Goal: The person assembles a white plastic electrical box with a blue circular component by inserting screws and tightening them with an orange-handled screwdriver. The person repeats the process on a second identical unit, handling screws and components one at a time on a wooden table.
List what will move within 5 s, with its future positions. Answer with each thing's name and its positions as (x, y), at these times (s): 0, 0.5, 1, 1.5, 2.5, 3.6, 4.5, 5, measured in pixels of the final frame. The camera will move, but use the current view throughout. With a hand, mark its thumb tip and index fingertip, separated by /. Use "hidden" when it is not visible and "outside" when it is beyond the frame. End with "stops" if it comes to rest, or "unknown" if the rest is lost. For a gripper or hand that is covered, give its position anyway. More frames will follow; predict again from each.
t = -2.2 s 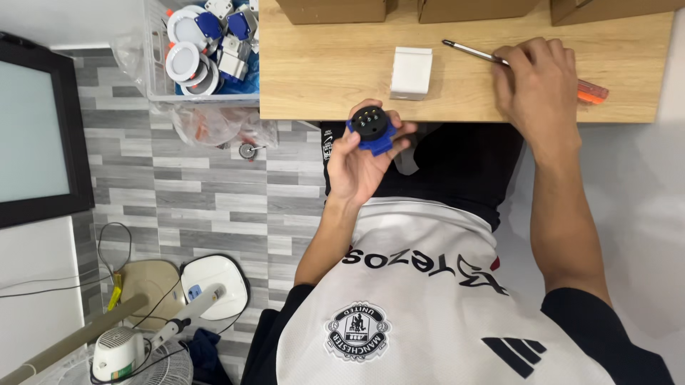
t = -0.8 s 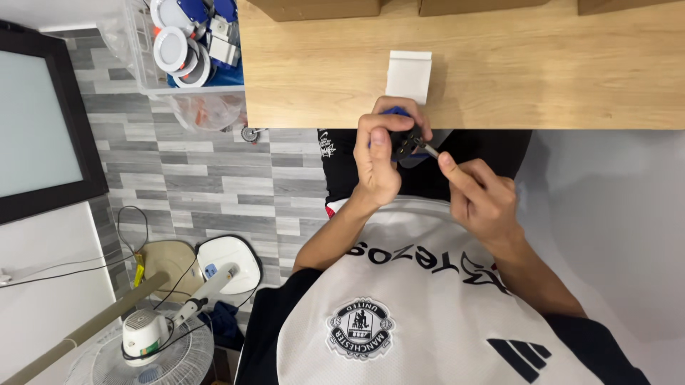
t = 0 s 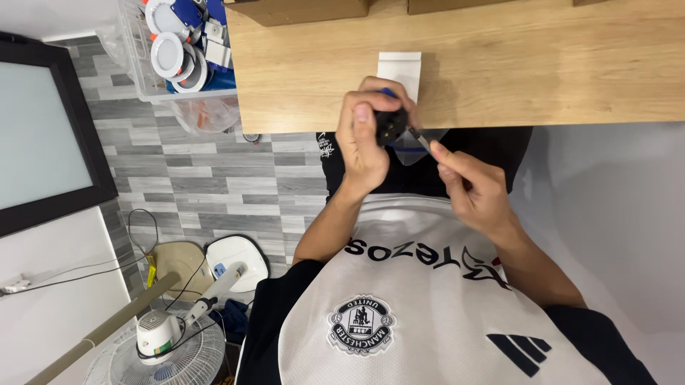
blue and black round socket: (391, 121) (397, 120) (400, 122) (386, 114) (389, 130) (355, 121) (391, 127) (415, 136)
orange-handled screwdriver: (427, 145) (420, 146) (428, 172) (420, 153) (418, 182) (543, 77) (532, 65) (542, 66)
left hand: (359, 114)/(400, 112) (369, 111)/(406, 113) (373, 114)/(412, 115) (359, 107)/(391, 107) (355, 120)/(399, 123) (345, 153)/(353, 101) (369, 128)/(403, 90) (389, 135)/(429, 105)
right hand: (446, 169)/(431, 147) (442, 166)/(426, 150) (442, 180)/(423, 160) (438, 176)/(431, 155) (436, 190)/(413, 174) (522, 76)/(514, 71) (504, 68)/(502, 57) (417, 144)/(424, 127)

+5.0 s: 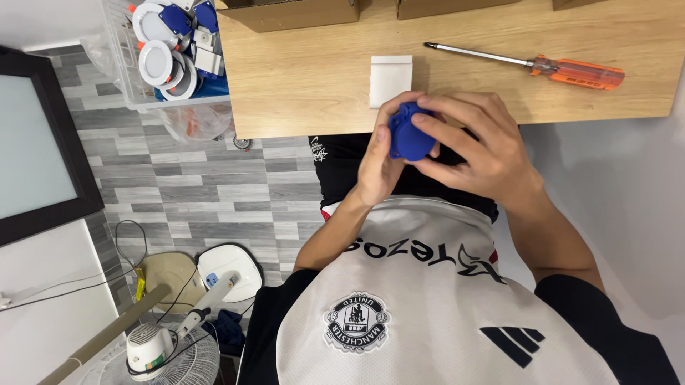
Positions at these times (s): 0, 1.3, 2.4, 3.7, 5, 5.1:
blue and black round socket: (410, 134) (411, 145) (410, 142) (432, 138) hidden hidden
left hand: (385, 133)/(422, 103) (387, 132)/(432, 127) (435, 171)/(419, 109) (442, 164)/(423, 113) unknown
right hand: (412, 142)/(419, 124) (443, 165)/(444, 135) (450, 156)/(448, 115) (459, 148)/(457, 111) (435, 113)/(438, 93) (433, 113)/(436, 92)

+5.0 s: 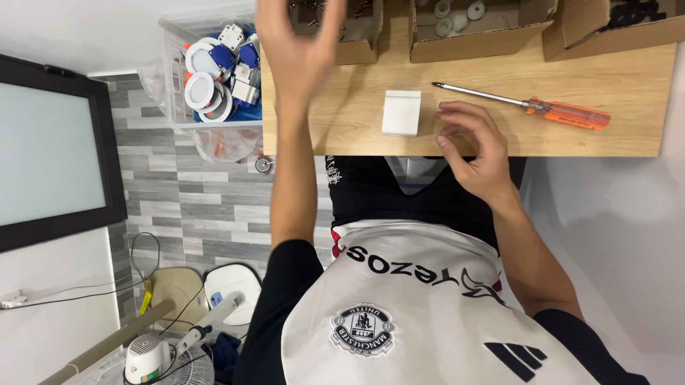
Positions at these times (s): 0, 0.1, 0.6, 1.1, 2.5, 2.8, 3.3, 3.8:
white plastic electrical box: (401, 112) (401, 112) (401, 113) (432, 125) (438, 144) (443, 143) (427, 137) (439, 131)
right hand: (441, 141)/(444, 123) (439, 141)/(442, 123) (442, 136)/(445, 115) (455, 140)/(451, 101) (449, 172)/(464, 121) (440, 175)/(471, 136) (443, 175)/(463, 140) (444, 165)/(467, 119)

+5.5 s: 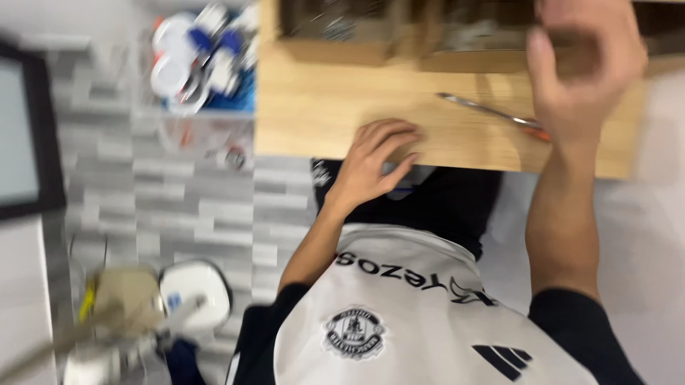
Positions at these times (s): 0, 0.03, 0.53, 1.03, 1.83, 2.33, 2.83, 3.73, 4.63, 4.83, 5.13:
white electrical box with blue socket: hidden hidden hidden hidden (182, 78) (416, 161) (440, 151) (442, 150) (442, 149) (445, 151) (447, 151)
small white threaded cap: hidden hidden hidden hidden hidden (408, 164) (432, 148) (435, 145) (436, 144) (438, 145) (443, 128)
left hand: (416, 160)/(417, 145) (411, 159)/(411, 144) (216, 122)/(213, 112) (237, 90)/(206, 73) (193, 87)/(167, 77) (416, 177)/(411, 141) (434, 160)/(444, 146) (433, 161)/(435, 139) (441, 168)/(441, 144) (438, 158)/(449, 143) (448, 158)/(455, 143)
right hand: (539, 33)/(546, 38) (516, 54)/(522, 55) (365, 152)/(367, 148) (376, 139)/(377, 143) (379, 140)/(381, 144) (407, 184)/(426, 138) (425, 172)/(440, 136) (425, 174)/(446, 135) stops

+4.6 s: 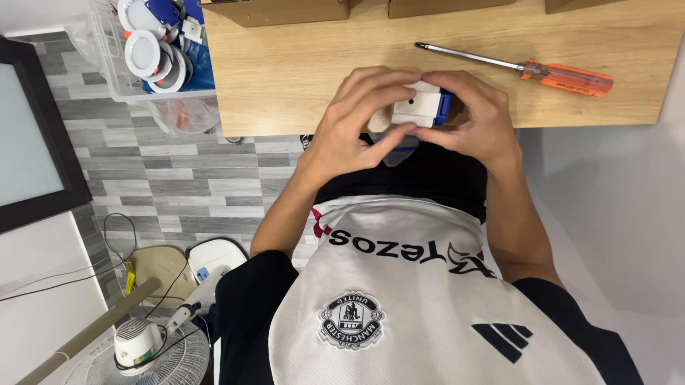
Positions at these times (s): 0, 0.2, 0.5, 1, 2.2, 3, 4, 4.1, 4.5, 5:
orange-handled screwdriver: (520, 67) (520, 67) (520, 67) (520, 67) (520, 67) (560, 117) (543, 139) (541, 140) (531, 142) (527, 145)
small white threaded cap: (410, 102) (412, 103) (413, 82) (415, 37) hidden hidden hidden hidden hidden hidden
left hand: (418, 131)/(415, 101) (414, 118)/(423, 100) (425, 118)/(431, 99) (419, 54)/(431, 32) (448, 137)/(443, 104) (433, 121)/(432, 88) (430, 123)/(431, 88) (430, 122)/(430, 88) (433, 124)/(431, 89) (438, 122)/(435, 87)
right hand: (408, 132)/(429, 85) (407, 133)/(430, 86) (405, 136)/(430, 87) (408, 137)/(429, 87) (496, 109)/(523, 78) (594, 134)/(617, 121) (590, 135)/(595, 124) (593, 130)/(581, 123) (559, 144)/(570, 127) (588, 141)/(573, 139)

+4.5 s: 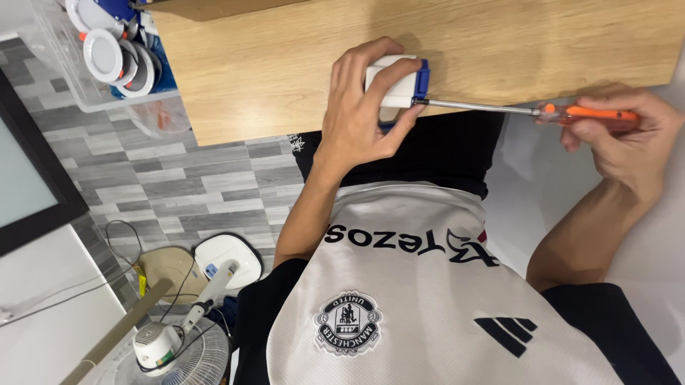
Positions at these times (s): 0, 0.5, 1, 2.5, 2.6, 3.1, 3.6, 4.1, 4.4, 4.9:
orange-handled screwdriver: (534, 111) (538, 112) (543, 110) (542, 109) (542, 107) (541, 110) (543, 116) stops
right hand: (566, 116)/(579, 94) (599, 108)/(581, 105) (594, 114)/(584, 98) (576, 117)/(588, 103) (567, 123)/(594, 106) (576, 124)/(590, 110) (585, 116)/(590, 102) (594, 107)/(583, 95) (573, 129)/(601, 112) (586, 116)/(593, 102)

